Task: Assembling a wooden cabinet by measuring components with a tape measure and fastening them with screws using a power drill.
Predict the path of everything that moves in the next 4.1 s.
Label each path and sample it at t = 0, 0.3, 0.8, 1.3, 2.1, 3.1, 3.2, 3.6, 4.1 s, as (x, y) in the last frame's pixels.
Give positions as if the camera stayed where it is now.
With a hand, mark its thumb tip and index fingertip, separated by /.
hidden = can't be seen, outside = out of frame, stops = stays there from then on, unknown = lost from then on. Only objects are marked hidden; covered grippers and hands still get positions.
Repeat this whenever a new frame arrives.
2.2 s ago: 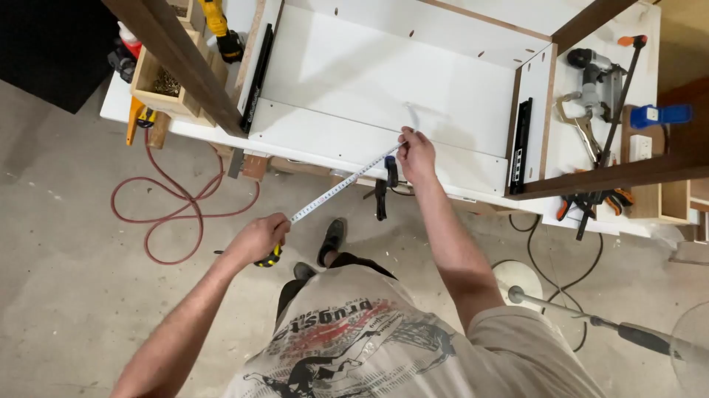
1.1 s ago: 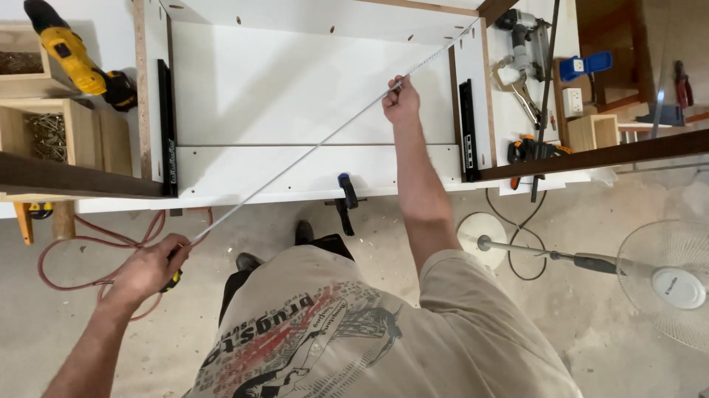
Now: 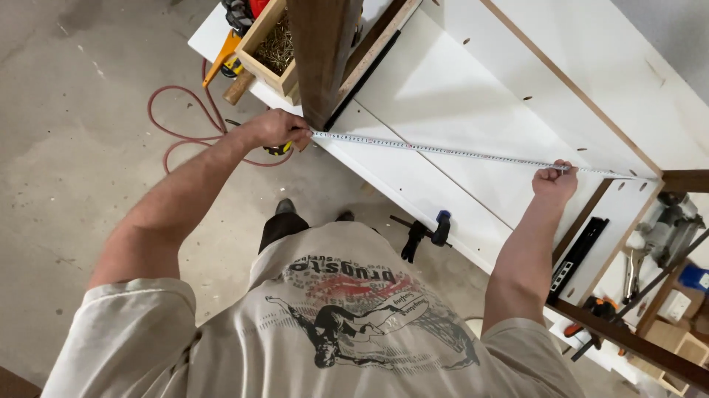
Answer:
yellow and black tape measure: (278, 146) (281, 145) (282, 144) (281, 143) (282, 143) (302, 208) (313, 217) (349, 256) (475, 338)
left hand: (309, 137)/(307, 137) (311, 133)/(310, 134) (313, 133)/(315, 132) (312, 133)/(316, 131) (312, 133)/(316, 132) (337, 202)/(335, 197) (346, 212)/(345, 206) (374, 237)/(366, 237) (421, 296)/(410, 289)
right hand: (576, 169)/(568, 164) (577, 168)/(568, 163) (577, 168)/(568, 162) (578, 167)/(568, 162) (578, 167)/(569, 161) (406, 189)/(402, 191) (364, 207)/(364, 208) (354, 260)/(358, 248) (472, 331)/(472, 328)

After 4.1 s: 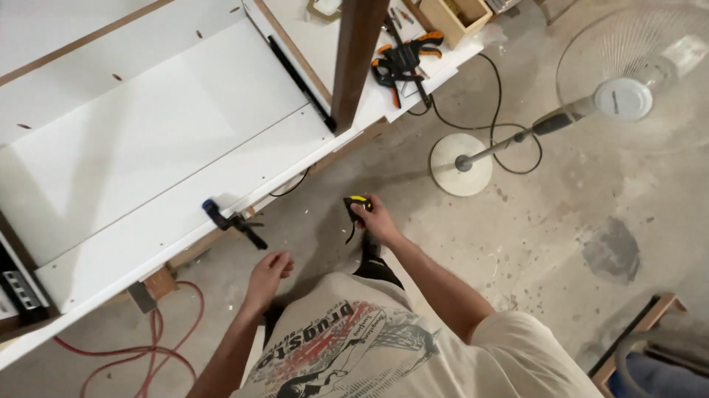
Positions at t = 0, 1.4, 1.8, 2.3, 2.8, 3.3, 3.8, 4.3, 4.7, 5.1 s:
yellow and black tape measure: (357, 207) (359, 80) stops
left hand: (286, 252)/(289, 254) (324, 246)/(324, 251) (287, 278)/(287, 284) (108, 325)/(93, 334) (88, 291)/(51, 306) (82, 288)/(53, 308) (81, 286)/(47, 304) (82, 285)/(55, 307) (83, 290)/(56, 306) (97, 282)/(60, 300)
right hand: (353, 205)/(359, 200) (325, 147)/(339, 127) (328, 142)/(343, 124) (332, 127)/(350, 118) (340, 126)/(356, 120) (338, 124)/(354, 121) (341, 123)/(355, 118) (342, 126)/(372, 115) (254, 236)/(271, 228) (298, 234)/(270, 233)

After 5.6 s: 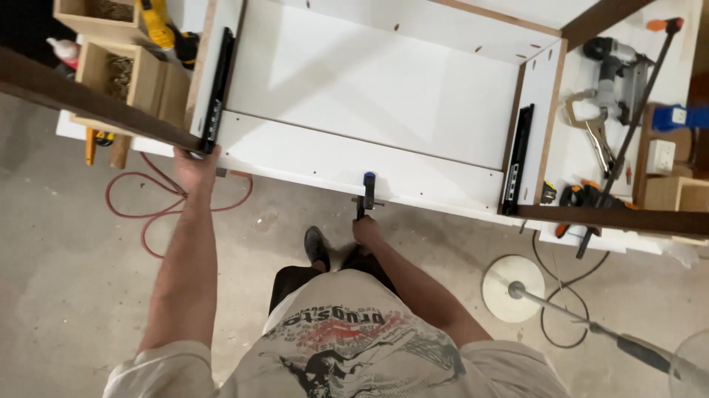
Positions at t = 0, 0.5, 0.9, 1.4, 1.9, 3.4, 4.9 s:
yellow cordless drill: (162, 27) (162, 27) outside outside (318, 56) (326, 241) (320, 240)
left hand: (217, 148)/(189, 141) (195, 156)/(170, 146) (184, 178)/(187, 171) (151, 101)/(160, 102) (143, 104)/(142, 106) (192, 194)/(189, 186) (123, 134)/(115, 126)
right hand: (359, 225)/(361, 226) (295, 240)/(309, 242) (132, 25)/(153, 18) (137, 8)/(162, 9) (289, 56)/(297, 46) (295, 244)/(305, 268) (294, 246)/(299, 260)

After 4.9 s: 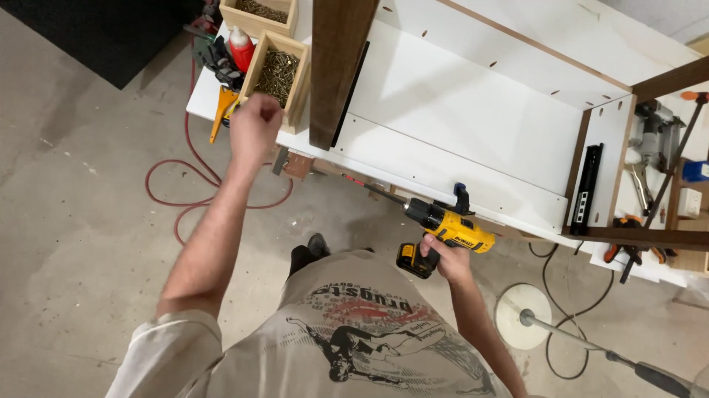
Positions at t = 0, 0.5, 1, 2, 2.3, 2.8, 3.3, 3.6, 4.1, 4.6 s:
yellow cordless drill: (445, 232) (463, 232) (465, 212) (418, 232) (414, 232) (415, 224) (410, 215) (408, 215) (409, 226) (409, 224)
wooden box of screws: (260, 11) (260, 11) (260, 11) (260, 11) (260, 11) (262, 10) outside outside stops
left hand: (283, 113)/(279, 105) (250, 79)/(246, 79) (257, 93)/(248, 99) outside outside (263, 3)/outside outside (255, 1)/outside (276, 28)/(275, 30) (278, 20)/(282, 22)
right hand: (424, 234)/(428, 248) (442, 231)/(442, 245) (451, 204)/(447, 202) (405, 217)/(407, 214) (404, 211)/(404, 212) (406, 204)/(406, 202) (399, 201)/(399, 199) (396, 200)/(397, 198) (397, 210)/(399, 206) (396, 208)/(399, 208)

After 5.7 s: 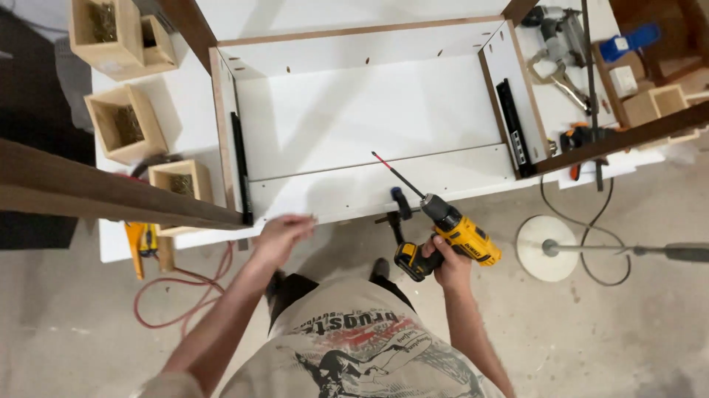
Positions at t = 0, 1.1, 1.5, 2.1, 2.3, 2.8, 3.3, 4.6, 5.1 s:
yellow cordless drill: (452, 237) (469, 214) (460, 214) (423, 194) (400, 177) (364, 149) (269, 146) (246, 154) (243, 165)
handful of screws: (304, 226) (330, 148) stops
single screw: hidden (335, 186) (335, 198) (316, 227) (302, 227) (304, 227) (267, 189) hidden (258, 202)
left hand: (314, 224)/(308, 218) (332, 191)/(331, 182) (331, 201)/(332, 194) (317, 222)/(320, 219) (307, 223)/(307, 217) (314, 222)/(312, 215) (284, 195)/(263, 179) (246, 175)/(234, 146) unknown
right hand: (436, 235)/(433, 235) (444, 225)/(458, 241) (437, 224)/(452, 240) (413, 209)/(429, 205) (388, 201)/(407, 195) (371, 181)/(383, 172) (284, 166)/(293, 150) (270, 163)/(276, 167) (266, 160)/(269, 165)

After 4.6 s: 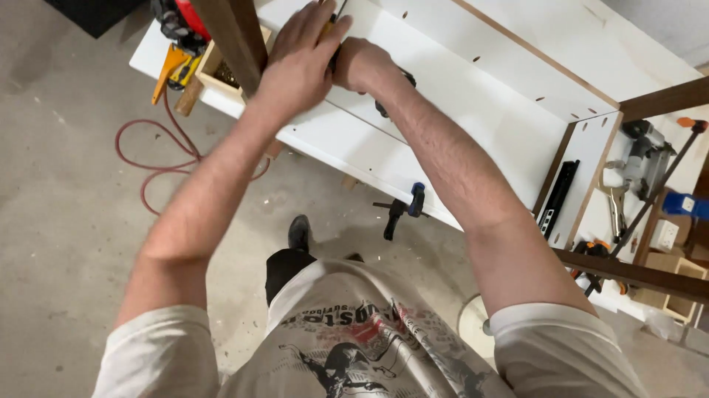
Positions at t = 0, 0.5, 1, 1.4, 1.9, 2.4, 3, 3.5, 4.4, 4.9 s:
yellow cordless drill: (333, 46) (319, 58) (324, 67) (329, 68) (410, 135) (454, 277) (466, 290) (498, 310) (625, 224) (625, 217)
single screw: hidden hidden hidden hidden hidden hidden (400, 86) (476, 186) (545, 205) (542, 205)
right hand: (345, 73)/(346, 80) (341, 69)/(340, 75) (349, 74)/(346, 80) (350, 77)/(349, 77) (392, 144)/(401, 148) (436, 270)/(443, 272) (446, 282)/(449, 283) (474, 289)/(475, 302) (603, 236)/(597, 245) (604, 228)/(594, 235)

